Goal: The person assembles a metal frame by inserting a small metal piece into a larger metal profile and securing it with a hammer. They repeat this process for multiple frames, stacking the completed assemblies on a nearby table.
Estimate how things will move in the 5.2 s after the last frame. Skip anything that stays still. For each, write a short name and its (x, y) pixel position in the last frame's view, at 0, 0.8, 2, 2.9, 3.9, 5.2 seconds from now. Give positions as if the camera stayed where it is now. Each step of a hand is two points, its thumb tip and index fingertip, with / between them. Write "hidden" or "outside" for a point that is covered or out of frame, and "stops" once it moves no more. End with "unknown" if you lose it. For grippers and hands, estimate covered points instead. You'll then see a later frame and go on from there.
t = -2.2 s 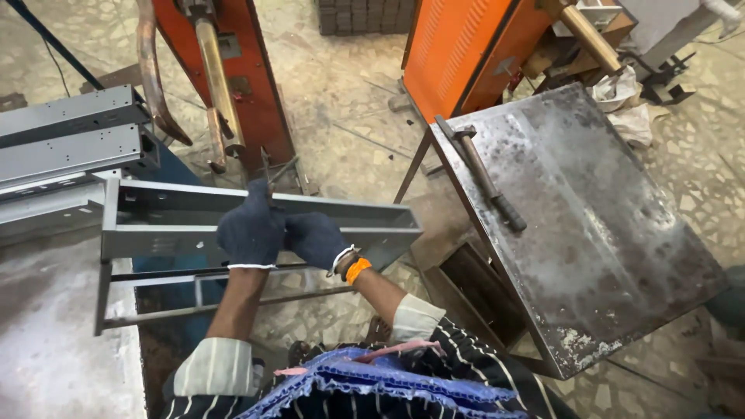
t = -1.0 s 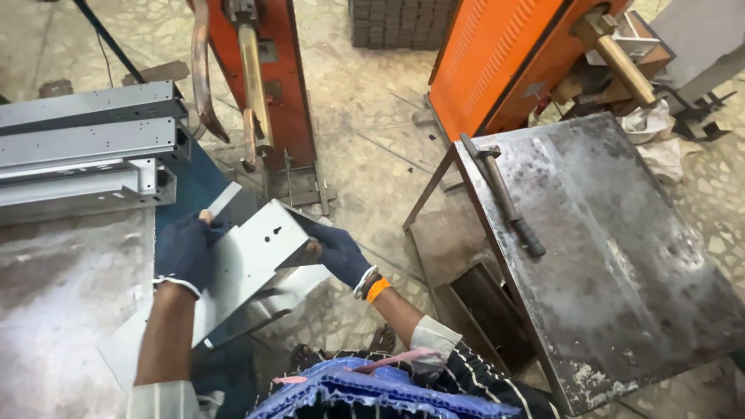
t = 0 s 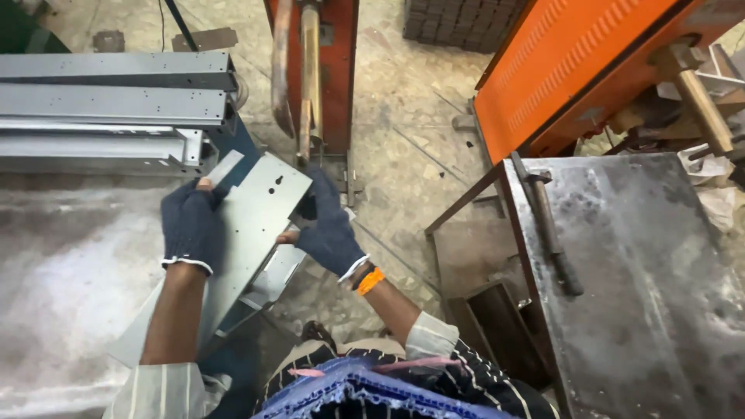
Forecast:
grey sheet-metal frame assembly: (244, 250) (250, 204) (253, 199) (253, 196) (250, 200) (249, 209)
small flat metal strip: (223, 168) (245, 120) (340, 166) (326, 142) hidden hidden
left hand: (205, 180)/(220, 188) (227, 129)/(238, 141) (263, 160)/(253, 132) (264, 161)/(255, 130) (264, 160)/(255, 132) (261, 171)/(249, 143)
right hand: (275, 240)/(314, 168) (291, 183)/(312, 137) (347, 174)/(345, 164) (320, 134)/(317, 126) (315, 138)/(305, 123) (312, 152)/(307, 140)

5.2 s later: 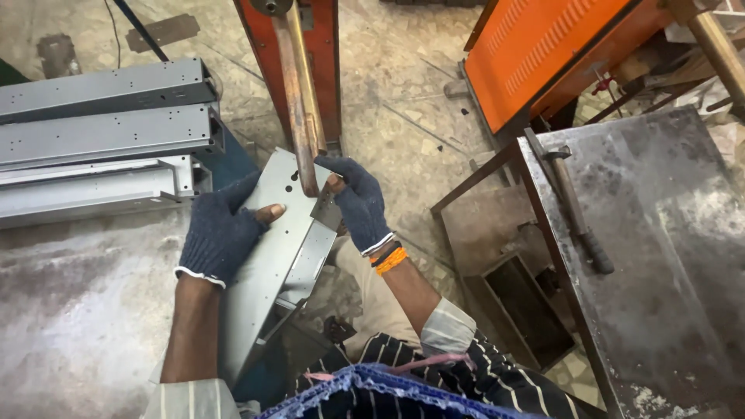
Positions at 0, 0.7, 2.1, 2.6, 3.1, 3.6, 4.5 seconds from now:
grey sheet-metal frame assembly: (274, 250) (275, 252) (277, 254) (280, 242) (252, 238) (245, 236) (261, 239)
left hand: (281, 210)/(261, 178) (283, 208)/(261, 175) (284, 209)/(270, 184) (286, 189)/(276, 161) (271, 179)/(252, 162) (269, 175)/(251, 174) (266, 169)/(255, 173)
right hand: (330, 176)/(320, 162) (294, 219)/(319, 161) (311, 204)/(332, 162) (311, 200)/(332, 155) (301, 229)/(329, 168) (309, 238)/(327, 174) (332, 224)/(326, 161)

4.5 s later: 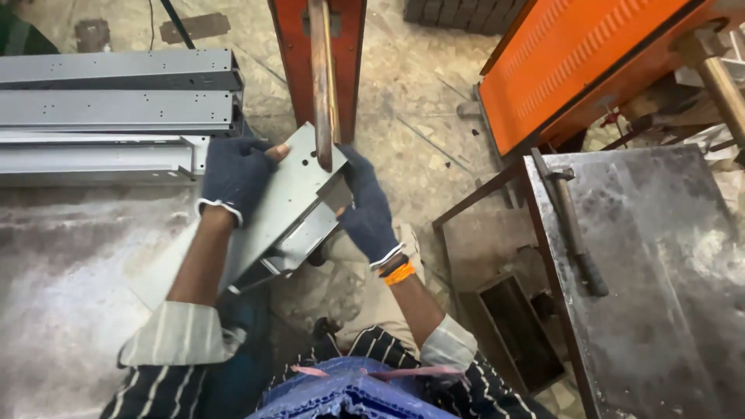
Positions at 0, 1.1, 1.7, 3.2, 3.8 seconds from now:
grey sheet-metal frame assembly: (274, 215) (283, 246) (319, 299) (571, 300) (644, 339)
small flat metal strip: hidden hidden (376, 236) (451, 150) (488, 212)
left hand: (287, 149)/(274, 153) (278, 160)/(260, 176) (297, 216)/(283, 238) (493, 148)/(475, 152) (522, 185)/(509, 188)
right hand: (342, 209)/(344, 147) (346, 231)/(350, 176) (382, 254)/(383, 240) (525, 263)/(540, 271) (588, 261)/(623, 290)

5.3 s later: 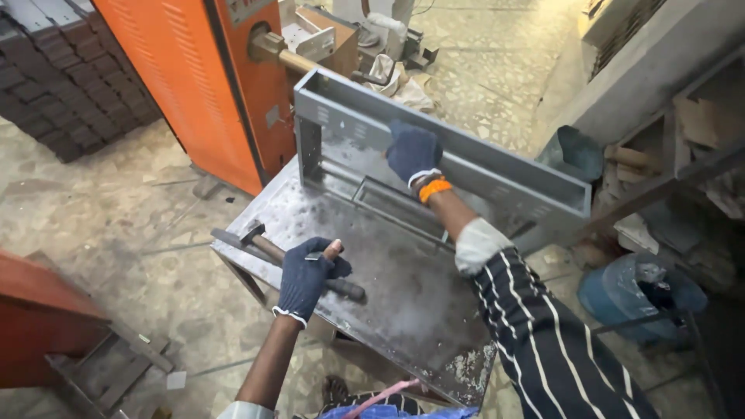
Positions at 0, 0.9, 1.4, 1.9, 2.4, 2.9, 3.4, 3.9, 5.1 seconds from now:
grey sheet-metal frame assembly: (431, 175) (418, 97) (356, 116) outside stops
small flat metal strip: (315, 256) (313, 266) (298, 273) (277, 293) (263, 313) hidden hidden hidden hidden
long flat file with black handle: (279, 262) (279, 262) (279, 262) (281, 255) (288, 250) (278, 263) outside outside outside
left hand: (338, 243)/(341, 252) (333, 253)/(335, 259) (320, 259)/(315, 270) (298, 270)/(297, 294) (284, 290)/(287, 306) (183, 373)/(194, 370) outside outside outside
right hand: (382, 152)/(391, 134) (405, 108)/(418, 90) (404, 106)/(411, 79) (290, 261)/(289, 236) (303, 255)/(305, 240) (318, 292)/(316, 278) outside outside outside

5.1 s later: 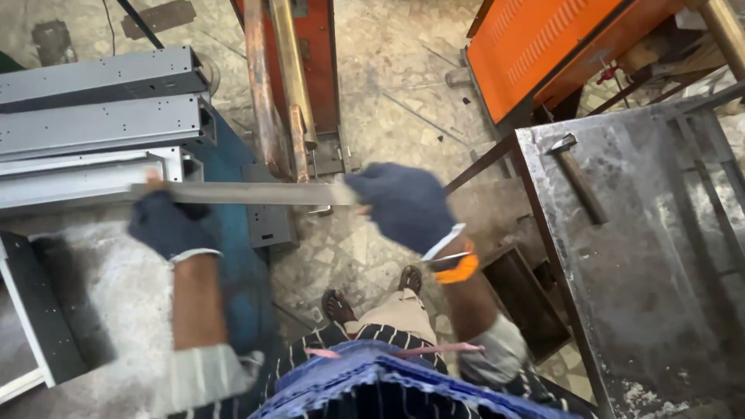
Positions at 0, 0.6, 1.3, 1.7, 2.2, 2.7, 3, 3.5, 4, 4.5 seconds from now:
small flat metal strip: hidden hidden hidden hidden hidden hidden hidden (325, 218) (482, 171) (500, 176)
long flat file with black handle: (268, 193) (268, 199) (250, 176) (237, 166) (228, 176) (252, 173) (295, 183) (517, 171) (550, 185) (548, 180)
left hand: (145, 169)/(166, 187) (156, 185)/(174, 196) (121, 157)/(143, 157) (119, 146)/(147, 152) (150, 153)/(178, 170) (117, 167)/(152, 174) (167, 171)/(182, 174) (356, 208)/(359, 209) (515, 167)/(514, 176) (529, 165)/(522, 182)
right hand: (358, 204)/(345, 182) (363, 202)/(349, 179) (367, 176)/(364, 155) (346, 165)/(357, 146) (343, 177)/(353, 157) (373, 164)/(384, 154) (413, 189)/(426, 175) (544, 223)/(563, 219) (573, 225)/(584, 222) (579, 215)/(584, 209)

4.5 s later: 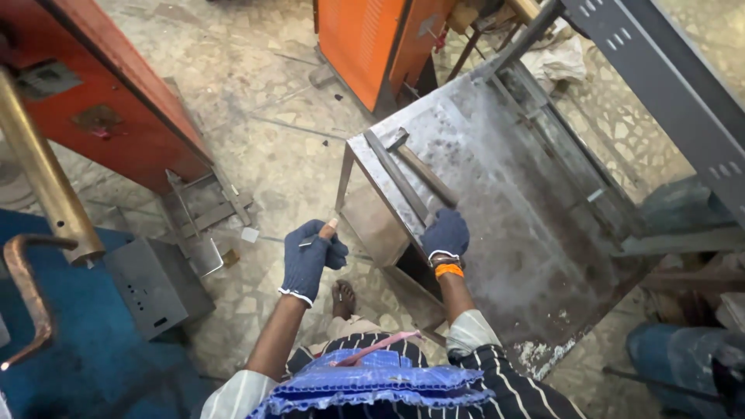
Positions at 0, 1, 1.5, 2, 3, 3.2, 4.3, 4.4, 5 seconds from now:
small flat metal strip: (306, 243) outside hidden hidden (168, 388) (166, 399) (92, 416) (101, 402) hidden
long flat file with black handle: (404, 189) (419, 204) stops
left hand: (331, 222)/(335, 239) outside outside (125, 367)/(110, 368) (190, 369)/(197, 357) (184, 378)/(198, 362) (104, 396)/(117, 379) (115, 388)/(119, 372) outside/(139, 398)
right hand: (435, 222)/(438, 214) (109, 374)/(106, 358) outside/(60, 404) (127, 372)/(134, 349) (196, 350)/(183, 330) (194, 356)/(176, 339) (72, 361)/(106, 309) (41, 410)/(52, 311) outside/(9, 354)

